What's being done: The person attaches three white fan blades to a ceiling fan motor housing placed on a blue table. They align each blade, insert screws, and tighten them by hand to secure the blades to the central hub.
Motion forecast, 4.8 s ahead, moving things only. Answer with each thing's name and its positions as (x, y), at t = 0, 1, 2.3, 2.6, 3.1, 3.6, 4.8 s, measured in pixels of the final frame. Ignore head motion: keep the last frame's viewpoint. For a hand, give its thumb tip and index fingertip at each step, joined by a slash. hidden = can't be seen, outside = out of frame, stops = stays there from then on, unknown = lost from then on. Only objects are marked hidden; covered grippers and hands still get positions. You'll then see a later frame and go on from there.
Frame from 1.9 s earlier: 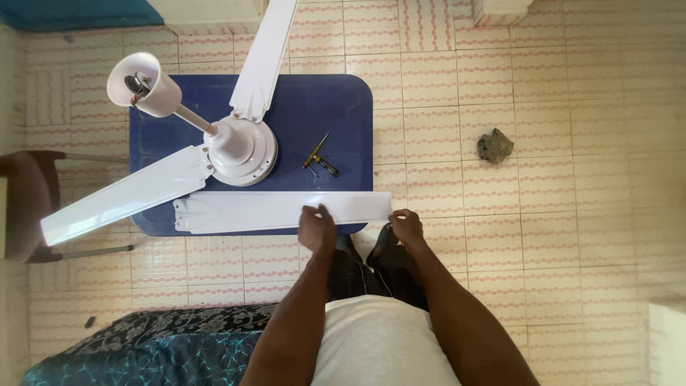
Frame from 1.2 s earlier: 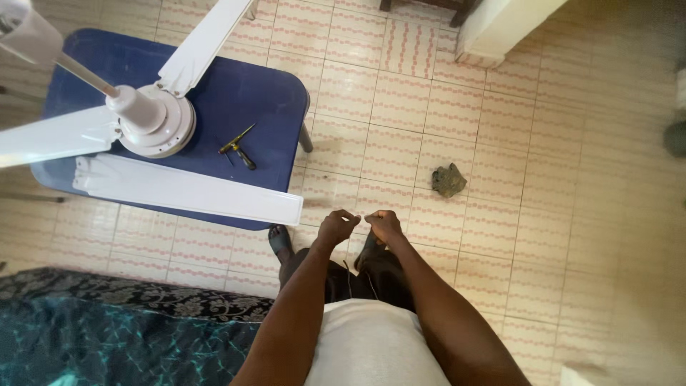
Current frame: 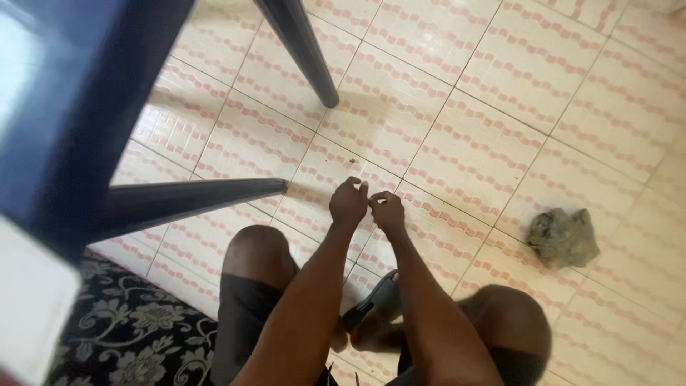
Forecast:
loose white fan blade: (30, 306) (30, 306) (80, 244) (89, 265) outside outside outside
left hand: (363, 186)/(357, 183) (397, 208)/(399, 203) (174, 283)/(190, 275) (118, 253)/(170, 253) outside outside outside
right hand: (371, 198)/(372, 200) (400, 174)/(390, 179) (342, 289)/(366, 321) outside outside unknown

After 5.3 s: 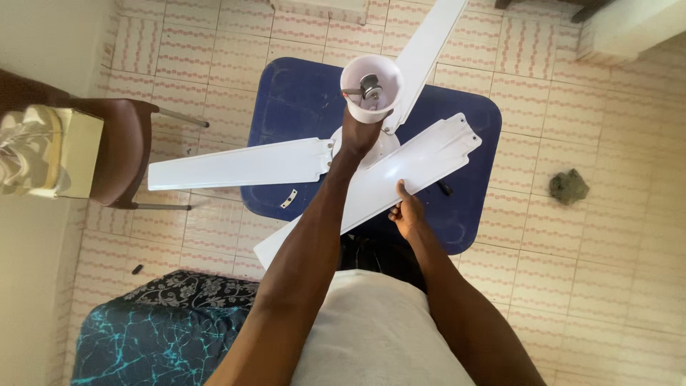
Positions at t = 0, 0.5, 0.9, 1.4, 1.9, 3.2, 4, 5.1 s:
loose white fan blade: (372, 190) (346, 179) (339, 167) (350, 169) (329, 175) (337, 183) (333, 185) (327, 210)
white ceiling fan with two blades: (364, 145) (355, 132) (355, 129) (346, 132) (341, 141) (350, 131) (344, 132) (340, 142)
left hand: (386, 107)/(383, 93) (396, 107)/(393, 94) (399, 99)/(394, 88) (375, 88)/(365, 88) (378, 97)/(378, 93) (322, 139)/(318, 131) (313, 131)/(309, 130) (272, 186)/(275, 180)
right hand: (401, 179)/(399, 195) (378, 175)/(369, 192) (366, 169)/(357, 179) (370, 176)/(362, 184) (360, 181)/(354, 186) (363, 187)/(357, 200) (362, 186)/(360, 203) (350, 206)/(349, 218)

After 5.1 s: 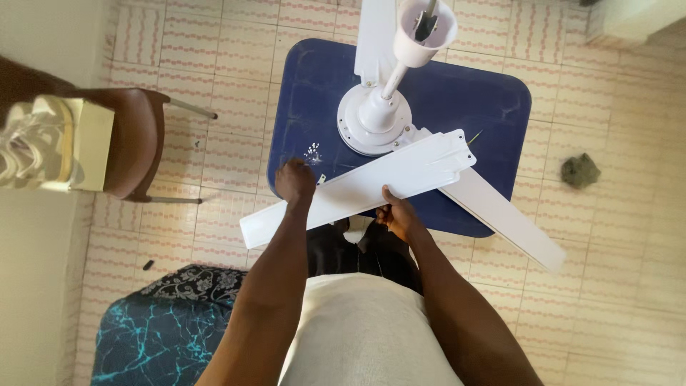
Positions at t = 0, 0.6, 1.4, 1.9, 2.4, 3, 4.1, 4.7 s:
loose white fan blade: (360, 190) (369, 204) (361, 193) (356, 191) (356, 189) (360, 186) (367, 184) (366, 182)
small white plate with holes: (320, 180) (316, 183) (319, 164) (328, 151) (328, 143) (335, 135) (325, 130) (322, 128)
left hand: (302, 167)/(304, 162) (321, 188)/(312, 179) (320, 167)/(315, 156) (318, 141)/(328, 141) (328, 138)/(337, 139) (333, 134)/(335, 136) (326, 137)/(320, 135) (327, 134)/(321, 135)
right hand: (384, 185)/(382, 198) (389, 200)/(387, 213) (381, 192)/(377, 206) (377, 190)/(375, 203) (378, 188)/(377, 204) (382, 185)/(382, 200) stops

